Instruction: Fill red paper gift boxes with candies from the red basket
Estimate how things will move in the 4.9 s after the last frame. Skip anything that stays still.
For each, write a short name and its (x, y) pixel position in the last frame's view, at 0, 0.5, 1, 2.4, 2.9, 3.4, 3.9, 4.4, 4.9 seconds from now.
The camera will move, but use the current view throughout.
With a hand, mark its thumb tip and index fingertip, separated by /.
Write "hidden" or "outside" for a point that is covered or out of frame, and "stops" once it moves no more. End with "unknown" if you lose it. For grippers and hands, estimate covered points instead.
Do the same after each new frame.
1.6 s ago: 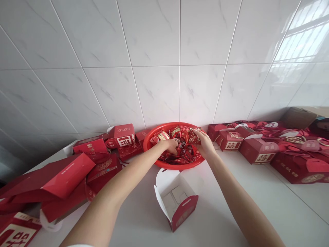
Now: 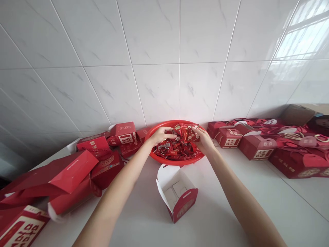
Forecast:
large red patterned snack packet: (193, 134) (192, 134) (193, 134) (194, 136) (195, 141) (194, 144) (194, 144) (190, 143) (186, 141)
left hand: (178, 137)/(178, 133) (179, 134)/(177, 132) (183, 136)/(185, 130) (171, 143)/(174, 141) (170, 146)/(173, 150) (171, 145)/(167, 153) (171, 147)/(167, 155) (174, 151)/(173, 157) (173, 152)/(173, 159)
right hand: (190, 127)/(189, 128) (189, 127)/(188, 130) (190, 127)/(190, 128) (190, 129)/(191, 130) (188, 134)/(189, 133) (188, 136)/(185, 134) (189, 136)/(186, 135) (186, 135)/(183, 136) (185, 134)/(183, 137)

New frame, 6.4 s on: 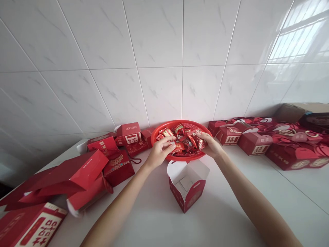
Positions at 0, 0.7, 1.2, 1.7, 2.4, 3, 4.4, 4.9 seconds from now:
red gift box with white interior: (187, 186) (187, 186) (190, 192) (186, 185) (183, 184) (182, 188) (206, 186) (206, 186)
large red patterned snack packet: (198, 140) (200, 139) (192, 163) (189, 163) (187, 161) (178, 182) (203, 188) (203, 188)
small red wrapped candy: (174, 142) (179, 191) (179, 191) (179, 191) (179, 191) hidden hidden hidden
left hand: (177, 145)/(176, 140) (178, 173)/(176, 173) (174, 189)/(180, 178) (169, 180)/(177, 175) (168, 179)/(173, 172) (164, 180)/(175, 170) (171, 162)/(172, 155) (173, 159)/(172, 152)
right hand: (195, 133)/(190, 134) (197, 133)/(191, 134) (189, 168)/(186, 169) (190, 169)/(188, 170) (180, 161)/(184, 164) (183, 180)/(174, 183) (194, 184)/(189, 173) (215, 168)/(210, 165)

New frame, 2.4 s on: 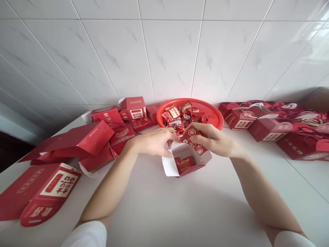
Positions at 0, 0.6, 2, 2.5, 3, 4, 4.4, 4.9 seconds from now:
red gift box with white interior: (187, 161) (186, 163) (210, 164) stops
large red patterned snack packet: (196, 139) (182, 159) (209, 166) stops
small red wrapped candy: hidden hidden hidden hidden hidden (171, 173) (186, 123) hidden
left hand: (172, 155)/(178, 149) (168, 155)/(180, 147) (177, 139)/(178, 133) (180, 136)/(179, 129) (151, 143)/(152, 135) (171, 177)/(173, 169) (187, 129)/(184, 119) (198, 144)/(195, 139)
right hand: (188, 138)/(192, 142) (188, 157)/(179, 159) (199, 161)/(194, 151) (223, 150)/(218, 146) (204, 134)/(201, 132) (209, 133)/(206, 132) (210, 132)/(206, 131) (216, 126)/(214, 123)

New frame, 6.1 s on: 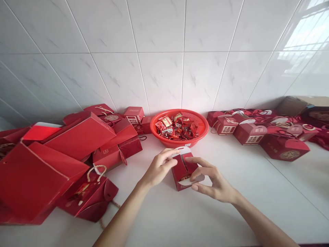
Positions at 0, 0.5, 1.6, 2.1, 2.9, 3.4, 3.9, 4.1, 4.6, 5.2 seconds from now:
red gift box with white interior: (186, 172) (185, 171) (188, 168) (189, 169) (189, 172) (185, 175) (181, 179) (182, 172) stops
left hand: (176, 160)/(182, 153) (179, 163)/(177, 144) (185, 163)/(183, 158) (183, 159)/(183, 154) (184, 163)/(184, 159) (179, 160)/(185, 157) (174, 159)/(178, 159) (170, 165)/(178, 155) (166, 152)/(177, 150) (177, 158)/(177, 152)
right hand: (191, 188)/(190, 184) (193, 170)/(192, 172) (186, 176)/(189, 155) (185, 180)/(189, 156) (191, 172)/(192, 164) (193, 182)/(191, 184) (182, 188)/(178, 186) (193, 183)/(192, 167) (190, 180)/(191, 156) (187, 175)/(186, 160)

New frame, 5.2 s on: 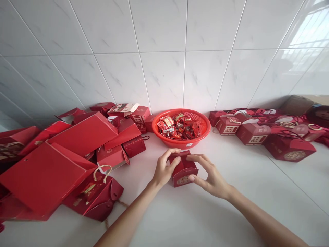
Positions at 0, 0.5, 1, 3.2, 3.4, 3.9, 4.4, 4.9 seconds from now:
red gift box with white interior: (184, 169) (184, 169) (206, 166) hidden hidden hidden hidden hidden
red gift box with rope handles: (96, 196) (96, 196) (96, 196) (96, 196) (112, 185) (162, 174) (175, 172) (173, 171)
red and gold candy packet: (89, 189) (89, 189) (89, 189) (89, 189) (113, 180) (159, 161) (175, 159) (172, 131)
large plain red paper box: (45, 178) (45, 178) (45, 178) (43, 177) (61, 171) (92, 173) stops
left hand: (179, 157)/(179, 151) (180, 162)/(182, 159) (186, 162)/(191, 157) (103, 176)/(67, 164) (124, 175)/(96, 165) (160, 169)/(154, 155) (176, 164)/(177, 152) (174, 134)/(174, 127)
right hand: (189, 174)/(187, 160) (181, 172)/(183, 158) (205, 165)/(208, 158) (190, 165)/(184, 154) (165, 187)/(156, 170) (169, 172)/(167, 157) (181, 167)/(180, 154) (181, 163)/(182, 150)

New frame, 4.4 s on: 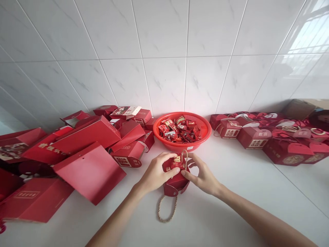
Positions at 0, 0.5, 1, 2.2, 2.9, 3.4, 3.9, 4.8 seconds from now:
red gift box with rope handles: (176, 176) (174, 174) (176, 171) (178, 170) (179, 169) (181, 168) (185, 171) (185, 164)
red and gold candy packet: (175, 163) (173, 134) hidden hidden hidden hidden hidden hidden
left hand: (177, 167)/(178, 155) (175, 137)/(175, 130) (175, 178)/(178, 160) (172, 166)/(178, 154) (170, 152)/(174, 146) (168, 156)/(174, 156) (175, 174)/(176, 156) (173, 163)/(172, 149)
right hand: (182, 170)/(181, 157) (182, 166)/(183, 153) (177, 188)/(179, 155) (185, 158)/(183, 159) (184, 166)/(181, 151) (183, 165)/(189, 169) (201, 185)/(192, 155) (201, 162)/(193, 147)

